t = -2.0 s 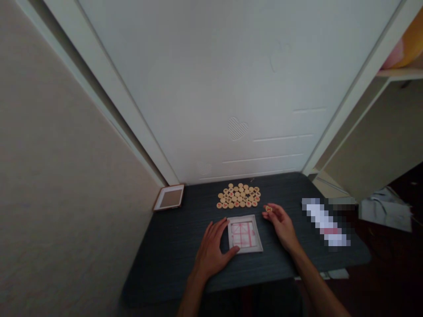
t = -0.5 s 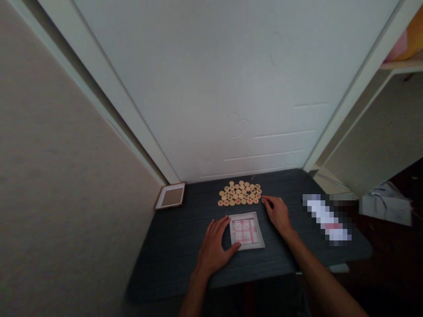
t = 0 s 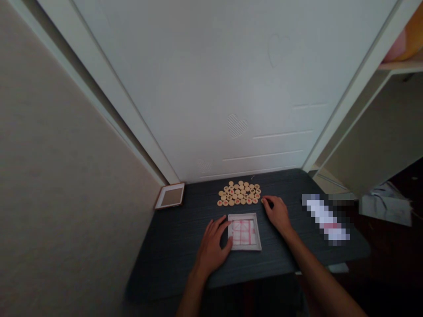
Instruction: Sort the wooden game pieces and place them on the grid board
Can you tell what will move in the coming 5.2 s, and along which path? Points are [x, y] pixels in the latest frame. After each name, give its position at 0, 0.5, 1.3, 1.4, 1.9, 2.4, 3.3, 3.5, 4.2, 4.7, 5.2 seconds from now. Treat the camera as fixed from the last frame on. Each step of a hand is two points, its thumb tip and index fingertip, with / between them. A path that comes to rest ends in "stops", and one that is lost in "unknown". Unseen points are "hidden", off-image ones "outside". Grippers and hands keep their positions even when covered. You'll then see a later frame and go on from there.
white box tray with red grid sheet: [244, 232] [200, 226] [181, 222] [175, 221] [171, 221] stops
round wooden game piece: [232, 203] [232, 203] [232, 203] [232, 203] [232, 203] [232, 203] [232, 203] [232, 203] [233, 206] [237, 213] [238, 211]
left hand: [229, 239]/[232, 223] [188, 235]/[189, 224] [180, 237]/[175, 225] [174, 236]/[171, 225] [195, 233]/[191, 220] [185, 233]/[188, 222] [231, 205]/[231, 199] [230, 206]/[230, 200] [232, 209]/[232, 203] [237, 215]/[238, 210] [238, 212]/[238, 212]
right hand: [264, 201]/[262, 199] [263, 202]/[262, 200] [263, 203]/[262, 200] [263, 202]/[262, 200] [263, 202]/[262, 200] [263, 202]/[262, 200] [263, 202]/[260, 198] [262, 204]/[260, 198] [246, 203]/[243, 200] [253, 201]/[249, 200] [252, 201]/[248, 200]

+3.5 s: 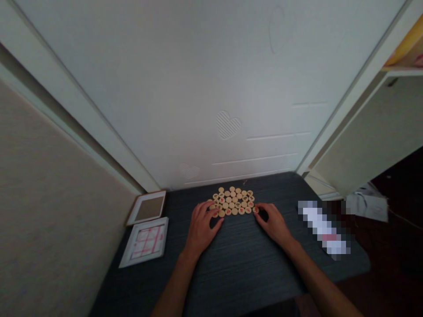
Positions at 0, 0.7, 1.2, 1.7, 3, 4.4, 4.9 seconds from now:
round wooden game piece: [221, 213] [223, 218] [228, 226] [229, 223] [230, 226] [229, 225] [224, 217]
left hand: [221, 219]/[220, 212] [223, 222]/[223, 215] [229, 230]/[230, 224] [230, 226]/[230, 226] [229, 224]/[232, 224] [229, 230]/[233, 228] [223, 225]/[227, 221]
right hand: [257, 214]/[254, 208] [239, 215]/[235, 212] [247, 212]/[243, 212] [246, 214]/[242, 213] [234, 232]/[231, 227] [239, 220]/[232, 214] [237, 224]/[233, 221]

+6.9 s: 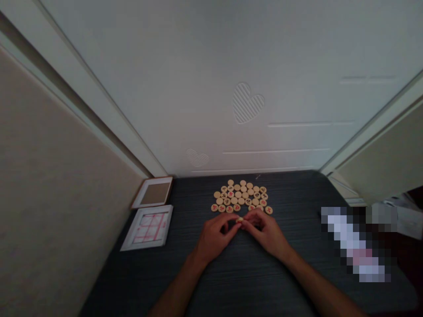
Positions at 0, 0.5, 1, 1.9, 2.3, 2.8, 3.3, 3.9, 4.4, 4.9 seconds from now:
round wooden game piece: [240, 219] [240, 222] [241, 221] [242, 219] [243, 219] [244, 218] [245, 217] [244, 209] stops
left hand: [238, 226]/[239, 219] [240, 229]/[242, 219] [240, 228]/[243, 218] [237, 225]/[240, 217] [237, 226]/[242, 216] [238, 226]/[243, 220] [238, 226]/[244, 223] [238, 224]/[243, 223] [220, 197]/[221, 193] [218, 193]/[218, 191]
right hand: [243, 223]/[244, 221] [245, 222]/[245, 222] [244, 222]/[245, 223] [244, 225]/[242, 216] [245, 226]/[240, 215] [246, 225]/[242, 218] [247, 224]/[245, 218] [248, 225]/[241, 212] [277, 200]/[274, 196] [283, 196]/[279, 193]

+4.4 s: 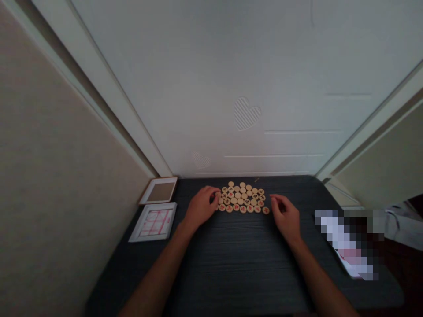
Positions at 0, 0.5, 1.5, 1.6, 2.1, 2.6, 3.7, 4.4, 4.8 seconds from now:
round wooden game piece: [218, 194] [217, 194] [213, 192] [217, 191] [245, 216] [246, 215] [272, 209] hidden hidden
left hand: [220, 197]/[221, 194] [218, 194]/[219, 193] [215, 194]/[215, 194] [218, 196]/[218, 193] [247, 218]/[249, 219] [247, 216]/[249, 223] [212, 197]/[215, 198] [223, 206]/[225, 198] [218, 200]/[218, 199]
right hand: [273, 201]/[270, 198] [278, 197]/[275, 195] [278, 197]/[275, 196] [277, 198]/[273, 197] [252, 221]/[248, 214] [248, 222]/[244, 212] [274, 213]/[270, 205] [268, 209]/[265, 207] [271, 206]/[267, 204]

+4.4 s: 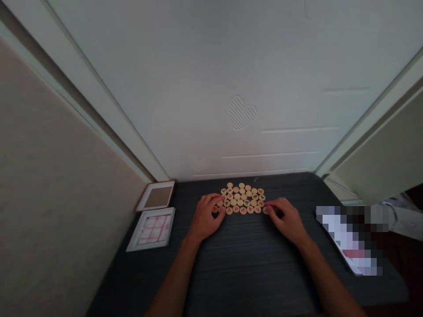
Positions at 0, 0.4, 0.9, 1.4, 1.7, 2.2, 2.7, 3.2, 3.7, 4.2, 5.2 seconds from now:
round wooden game piece: [220, 203] [219, 202] [207, 198] [207, 197] [207, 196] [243, 211] [248, 217] [249, 219] [247, 219] [247, 217] [211, 200]
left hand: [223, 208]/[225, 200] [218, 201]/[218, 200] [210, 198]/[207, 197] [203, 197]/[204, 194] [210, 197]/[209, 193] [242, 214]/[244, 206] [249, 222]/[249, 214] [246, 219]/[245, 216] [247, 219]/[246, 217] [245, 219]/[246, 213] [212, 199]/[212, 199]
right hand: [269, 209]/[265, 207] [272, 206]/[268, 203] [274, 205]/[270, 201] [273, 204]/[270, 201] [273, 205]/[269, 202] [259, 216]/[254, 211] [253, 221]/[248, 213] [250, 227]/[245, 216] [250, 226]/[246, 216] [250, 225]/[248, 215] [265, 210]/[261, 206]

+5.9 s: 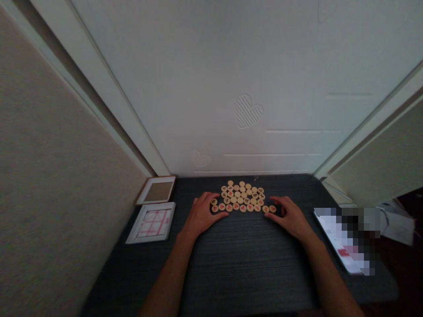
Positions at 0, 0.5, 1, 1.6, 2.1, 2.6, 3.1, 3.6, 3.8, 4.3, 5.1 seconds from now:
round wooden game piece: [231, 183] [231, 183] [231, 183] [231, 183] [231, 183] [231, 183] [231, 183] [231, 181] [231, 182] [229, 180] [253, 193]
left hand: [227, 214]/[221, 197] [228, 212]/[221, 198] [230, 212]/[221, 197] [242, 211]/[230, 190] [242, 211]/[229, 189] [240, 210]/[229, 190] [222, 182]/[225, 181] [231, 183]/[233, 185] [232, 183]/[233, 184] [231, 182]/[230, 184] [253, 194]/[252, 191]
right hand: [269, 214]/[270, 199] [266, 213]/[266, 201] [263, 213]/[264, 200] [259, 213]/[263, 196] [260, 211]/[263, 196] [261, 208]/[265, 196] [261, 203]/[258, 205] [277, 177]/[272, 181] stops

